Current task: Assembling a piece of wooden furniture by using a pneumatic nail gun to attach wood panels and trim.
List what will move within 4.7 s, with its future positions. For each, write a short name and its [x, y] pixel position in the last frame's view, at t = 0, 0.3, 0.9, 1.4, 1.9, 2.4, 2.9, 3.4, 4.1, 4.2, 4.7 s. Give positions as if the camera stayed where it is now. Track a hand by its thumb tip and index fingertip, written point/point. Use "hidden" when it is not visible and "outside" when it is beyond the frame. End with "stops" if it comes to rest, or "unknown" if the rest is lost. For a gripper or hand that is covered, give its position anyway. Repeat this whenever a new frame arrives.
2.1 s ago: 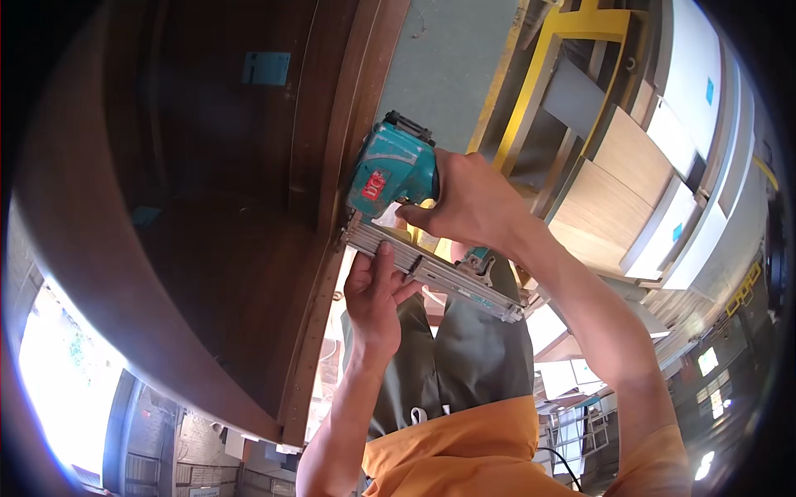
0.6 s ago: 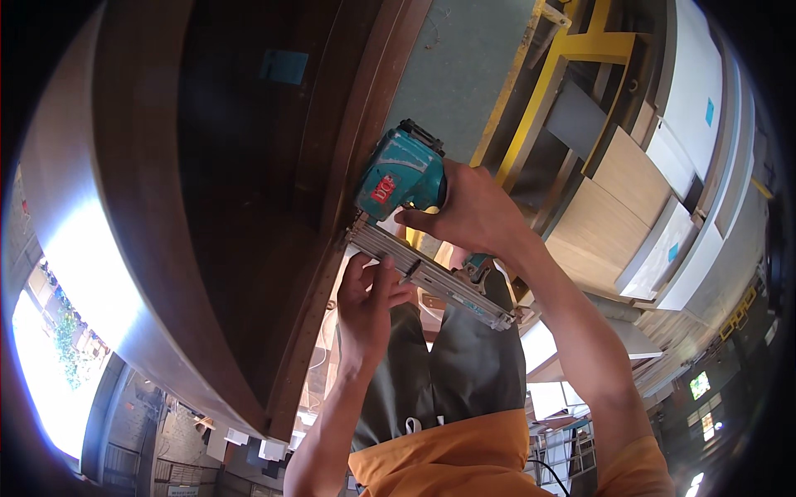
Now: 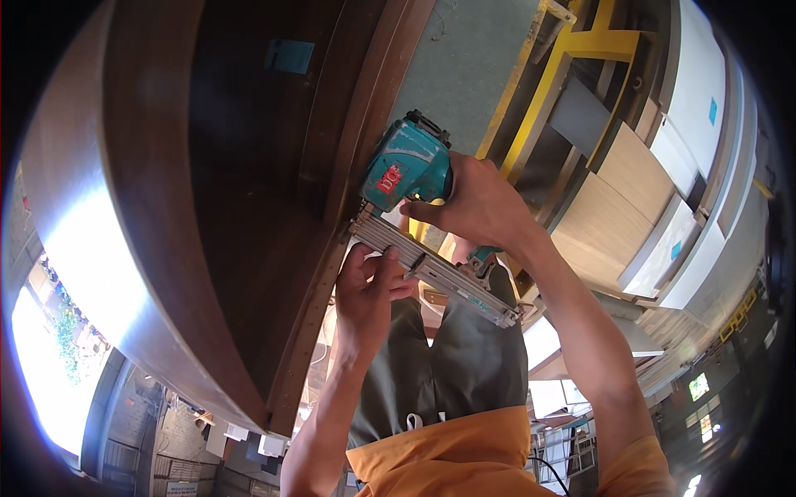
teal pneumatic nail gun: [420, 181] [421, 181] [419, 180] [418, 181] [418, 179] [419, 180] [417, 179] [416, 187] [443, 174] [440, 181] [429, 183]
right hand: [412, 211]/[434, 189] [413, 210]/[435, 189] [414, 211]/[438, 189] [416, 209]/[433, 184] [413, 206]/[433, 182] [414, 206]/[432, 182] [415, 205]/[431, 181] [415, 208]/[436, 183] [431, 202]/[454, 180] [429, 204]/[452, 181] [420, 206]/[448, 182]

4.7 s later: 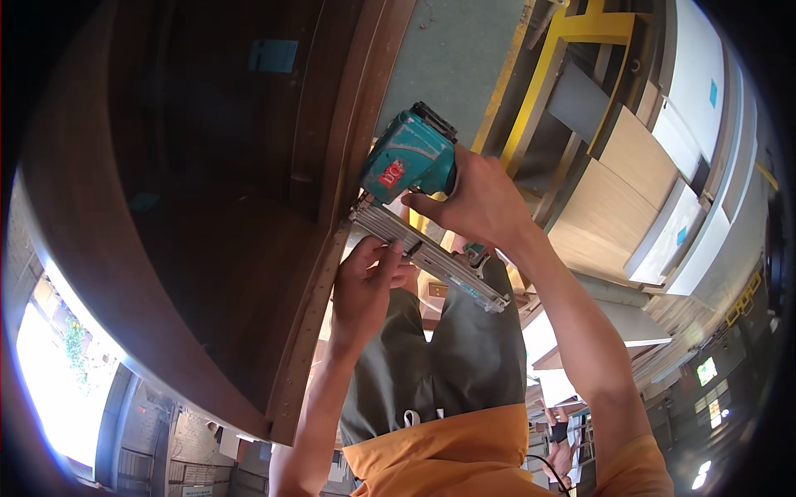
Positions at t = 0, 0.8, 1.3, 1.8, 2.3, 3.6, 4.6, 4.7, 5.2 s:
left hand: [396, 243]/[398, 245] [394, 242]/[398, 247] [394, 241]/[399, 246] [392, 241]/[398, 244] [398, 240]/[401, 245] [397, 241]/[401, 244] [401, 241]/[405, 242] [401, 241]/[404, 243] [412, 239]/[413, 241]
right hand: [415, 201]/[443, 175] [409, 200]/[444, 178] [410, 200]/[445, 179] [413, 200]/[443, 175] [414, 199]/[445, 179] [419, 202]/[448, 179] [422, 200]/[450, 176] [421, 200]/[450, 176] [432, 196]/[456, 172]

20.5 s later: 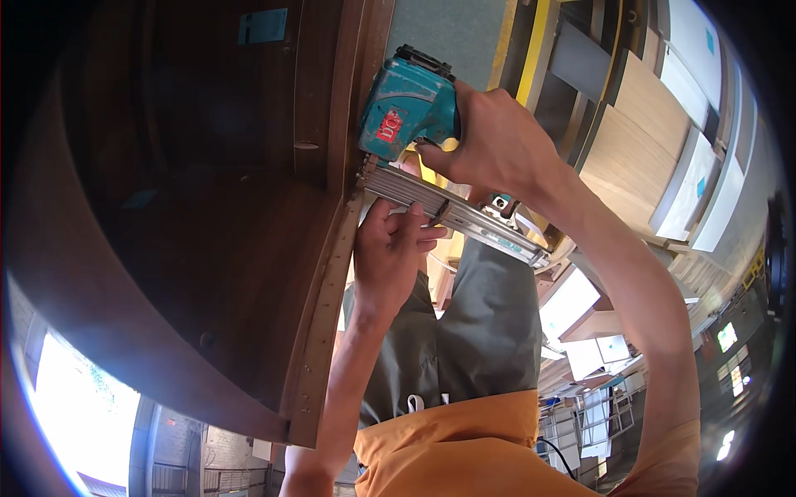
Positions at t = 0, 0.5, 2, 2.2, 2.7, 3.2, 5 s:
teal pneumatic nail gun: [424, 122] [426, 125] [423, 124] [422, 127] [520, 150] [468, 141] [466, 177]
left hand: [417, 203]/[418, 201] [416, 207]/[417, 208] [415, 206]/[416, 205] [413, 208]/[414, 207] [409, 256]/[353, 206] [406, 273]/[341, 222] [472, 313]/[464, 290]
right hand: [428, 150]/[459, 122] [430, 152]/[462, 125] [427, 153]/[458, 124] [425, 156]/[457, 126] [506, 182]/[505, 171] [462, 171]/[476, 187] [451, 197]/[453, 213]

